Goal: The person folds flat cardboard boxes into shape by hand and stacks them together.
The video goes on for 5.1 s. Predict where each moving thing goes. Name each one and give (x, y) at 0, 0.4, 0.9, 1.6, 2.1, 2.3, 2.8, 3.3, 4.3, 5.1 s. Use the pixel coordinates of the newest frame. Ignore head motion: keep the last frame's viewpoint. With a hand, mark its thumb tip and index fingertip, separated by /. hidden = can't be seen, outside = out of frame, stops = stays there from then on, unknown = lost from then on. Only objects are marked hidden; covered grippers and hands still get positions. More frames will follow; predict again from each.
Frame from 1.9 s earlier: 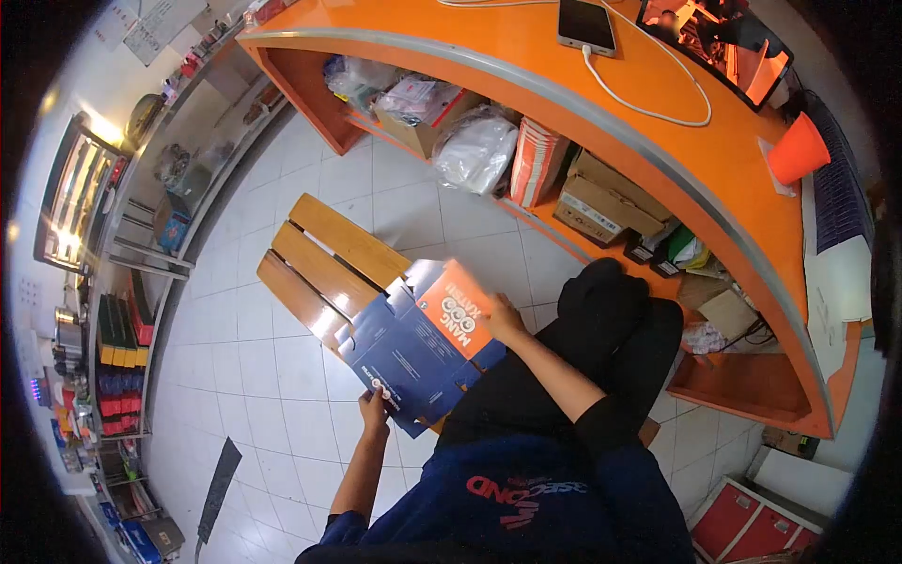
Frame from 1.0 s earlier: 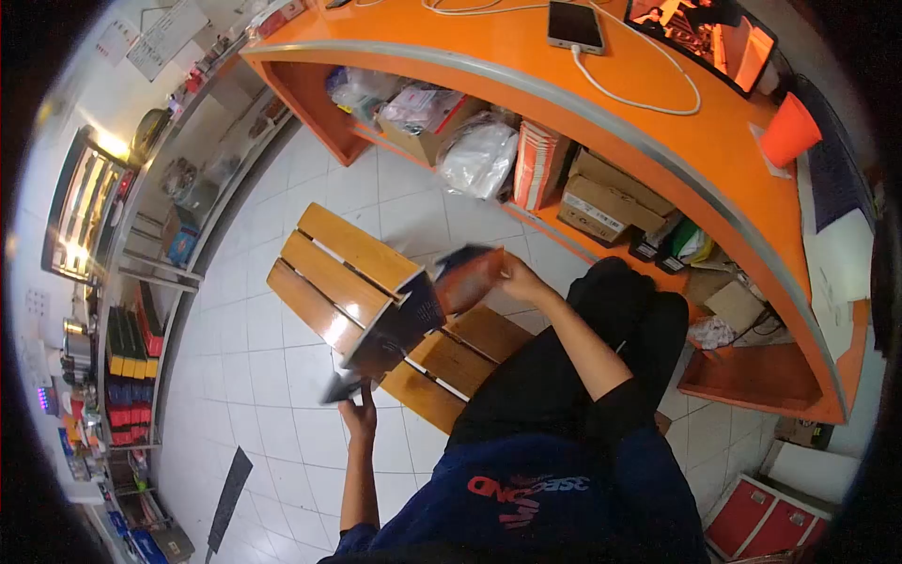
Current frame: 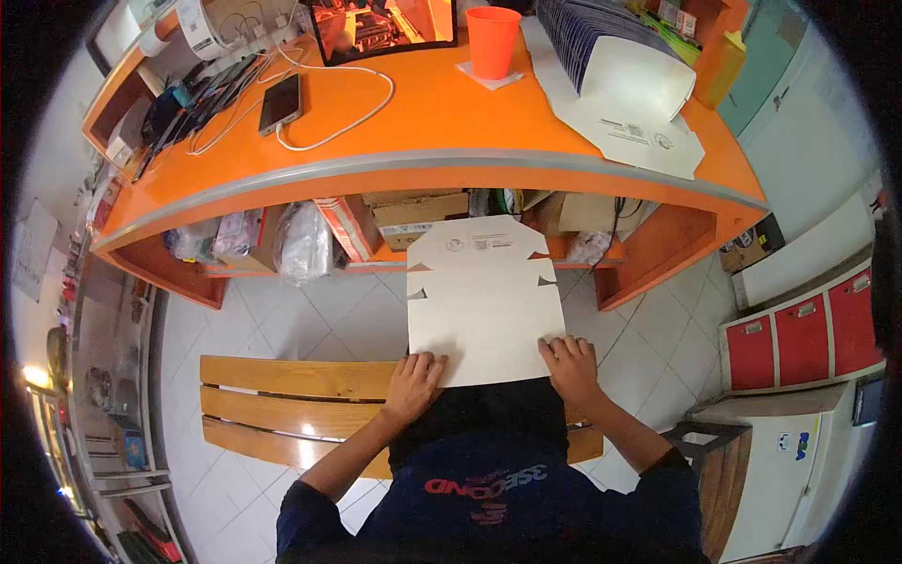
bunch of flat blue-and-white box blanks: (482, 303) (479, 297) (476, 281) (485, 316) (482, 298) (479, 299) (481, 256) (497, 274) (496, 326) (492, 341)
left hand: (437, 385)/(443, 356) (452, 386)/(446, 353) (452, 370)/(448, 346) (387, 361)/(409, 333) (421, 319)/(415, 332) (429, 335)/(407, 321) (412, 312)/(401, 300) (433, 280)/(403, 252) (441, 261)/(424, 246) (439, 274)/(440, 260)
right hand: (554, 360)/(543, 340) (539, 375)/(530, 340) (535, 350)/(528, 332) (572, 335)/(555, 321) (548, 317)/(553, 318) (543, 308)/(540, 317) (549, 302)/(556, 264) (518, 352)/(521, 321) (501, 269)/(500, 256) (514, 322)/(511, 312)

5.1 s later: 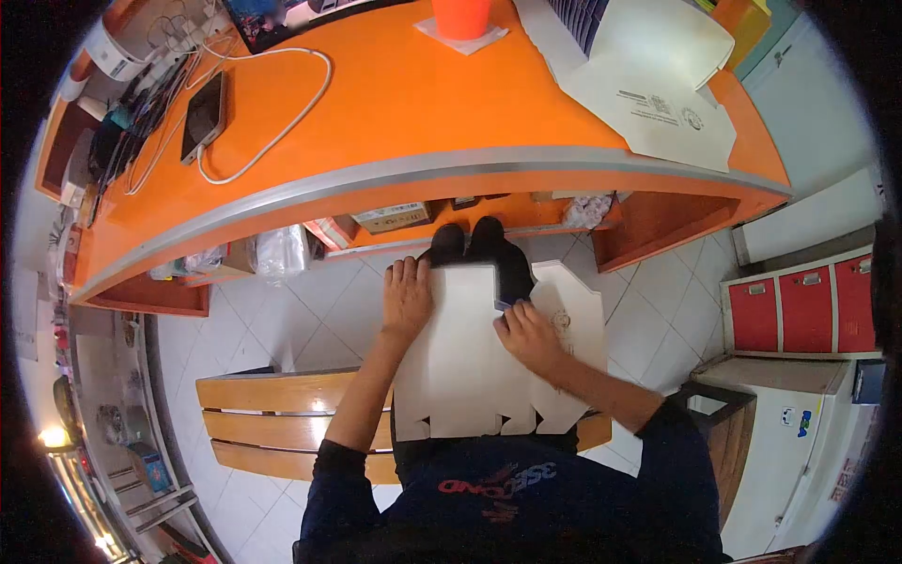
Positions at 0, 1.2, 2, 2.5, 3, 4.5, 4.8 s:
bunch of flat blue-and-white box blanks: (490, 352) (491, 365) (494, 345) (496, 312) (498, 291) (482, 311) (487, 305)
left hand: (423, 280)/(422, 263) (415, 317)/(427, 279) (418, 335)/(413, 299) (463, 418)/(450, 378) (444, 366)/(439, 358) (485, 382)/(492, 359) (518, 384)/(501, 355)
right hand: (513, 329)/(509, 317) (473, 331)/(470, 320) (491, 291)/(473, 264) (504, 394)/(487, 374) (484, 350)/(480, 336) (553, 293)/(574, 248) (563, 321)/(564, 304)

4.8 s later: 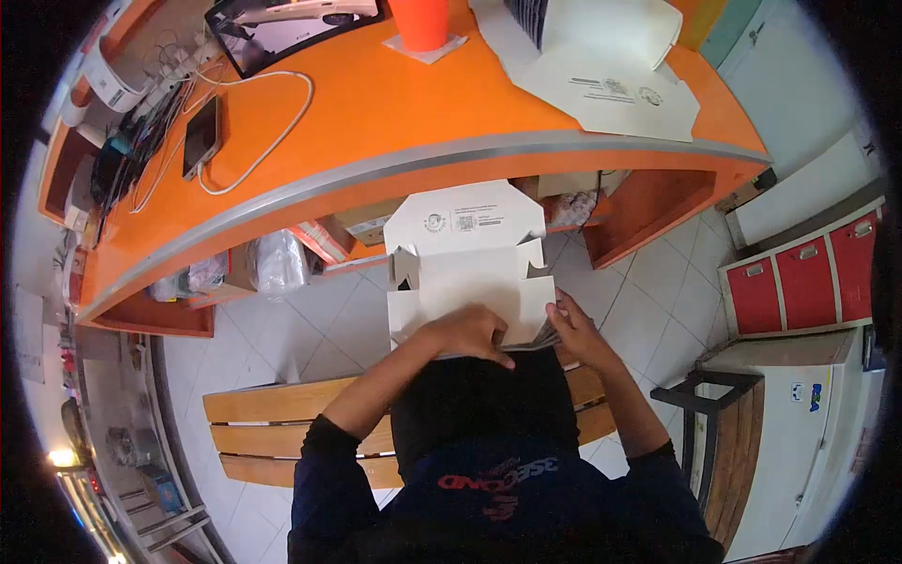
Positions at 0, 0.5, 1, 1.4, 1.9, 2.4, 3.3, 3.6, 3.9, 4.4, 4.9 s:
bunch of flat blue-and-white box blanks: (472, 296) (477, 344) (487, 358) (471, 411) stops
blue-and-white cardboard food box: (469, 275) (462, 292) (458, 290) (427, 307) (411, 325) (422, 343) (444, 360) (452, 375) (515, 324) (412, 367) (458, 331)
left hand: (507, 370)/(490, 344) (513, 387)/(491, 367) (507, 351)/(503, 346) (444, 341)/(457, 317) (449, 360)/(461, 344) (483, 375)/(495, 355) (463, 395)/(460, 360) (469, 392)/(440, 340) (447, 455)/(391, 341) (472, 402)/(478, 390) (487, 386)/(482, 367)
right hand: (549, 308)/(552, 293) (556, 308)/(551, 301) (505, 407)/(518, 361) (502, 409)/(481, 362) (490, 418)/(477, 373) (487, 405)/(495, 350) (476, 355)/(469, 346) (484, 380)/(477, 367) (595, 293)/(575, 283) (492, 384)/(472, 341) (517, 380)/(519, 360)

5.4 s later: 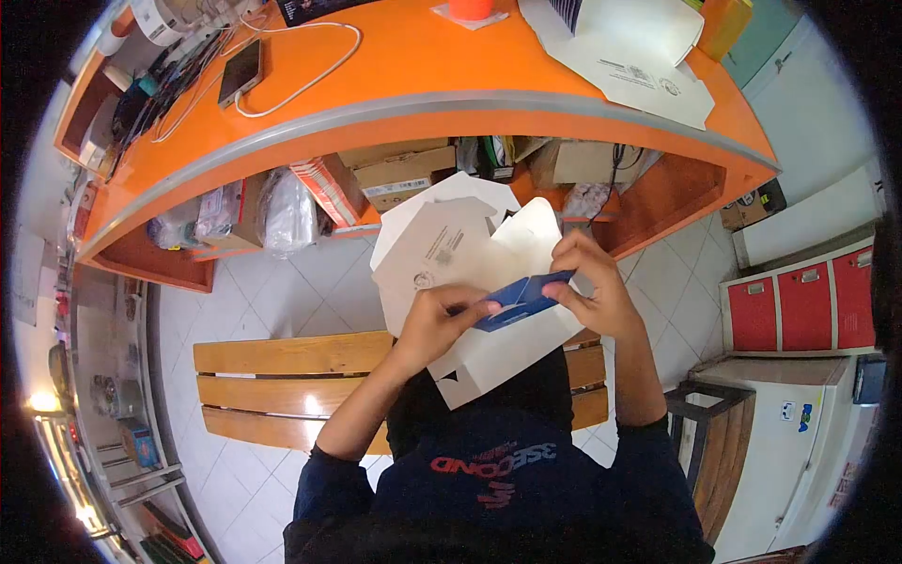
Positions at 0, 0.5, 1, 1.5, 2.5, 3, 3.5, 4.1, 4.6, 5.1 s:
blue-and-white cardboard food box: (476, 268) (474, 274) (454, 242) (434, 241) (448, 247) (443, 243) (692, 97) (644, 67) (636, 66) (628, 67)
left hand: (492, 307)/(492, 307) (502, 304)/(505, 298) (434, 247)/(449, 231) (421, 279)/(430, 239) (454, 297)/(467, 260) (545, 297)/(542, 295) (684, 87)/(661, 45) (604, 28)/outside (614, 12)/outside (602, 27)/outside
right hand: (541, 295)/(552, 275) (518, 286)/(519, 270) (479, 327)/(475, 308) (494, 323)/(508, 289) (511, 322)/(524, 282) (561, 313)/(593, 236) (759, 94)/(762, 72) (714, 55)/(716, 30) (703, 38)/(695, 32) (679, 74)/(688, 64)

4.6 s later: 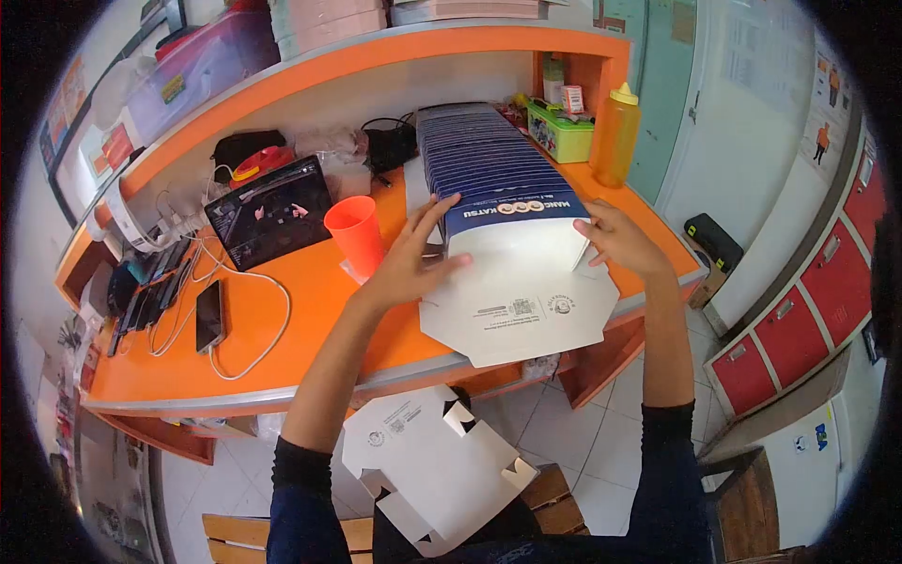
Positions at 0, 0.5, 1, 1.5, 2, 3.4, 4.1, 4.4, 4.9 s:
blue-and-white cardboard food box: hidden hidden hidden hidden hidden (425, 477) (370, 497) (356, 509) (345, 511)
left hand: (467, 259)/(456, 197) (468, 267)/(424, 200) (466, 259)/(428, 187) (462, 219)/(456, 194) (449, 416)/(446, 392) (437, 550)/(437, 517) (383, 539)/(400, 516) (373, 530)/(382, 517) (375, 542)/(386, 525)
right hand: (572, 220)/(570, 205) (564, 259)/(574, 238) (570, 231)/(575, 185) (572, 197)/(558, 180) (537, 387)/(542, 364) (489, 478)/(496, 461) (434, 552)/(413, 535) outside/(377, 534) (392, 555)/(379, 517)

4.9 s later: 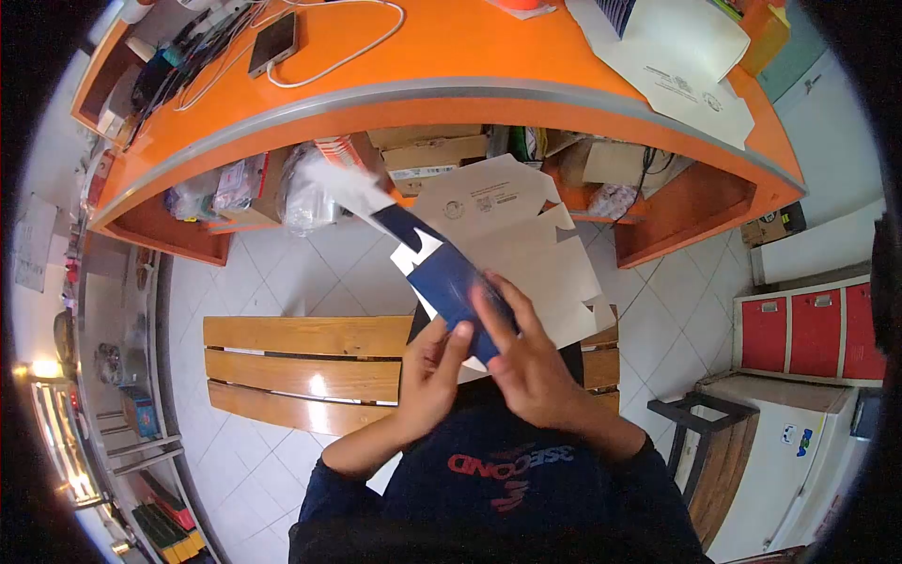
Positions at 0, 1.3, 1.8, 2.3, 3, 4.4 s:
blue-and-white cardboard food box: (430, 268) (532, 281) (484, 279) (476, 274) (443, 250) (539, 202)
left hand: (463, 326)/(480, 302) (472, 392)/(492, 347) (497, 340)/(497, 333) (493, 305)/(499, 304) (384, 264)/(408, 242) (621, 255)/(621, 245)
right hand: (487, 350)/(487, 281) (618, 239)/(601, 228) (580, 300)/(585, 283) (519, 294)/(516, 282) (502, 351)/(502, 328) (604, 267)/(638, 247)

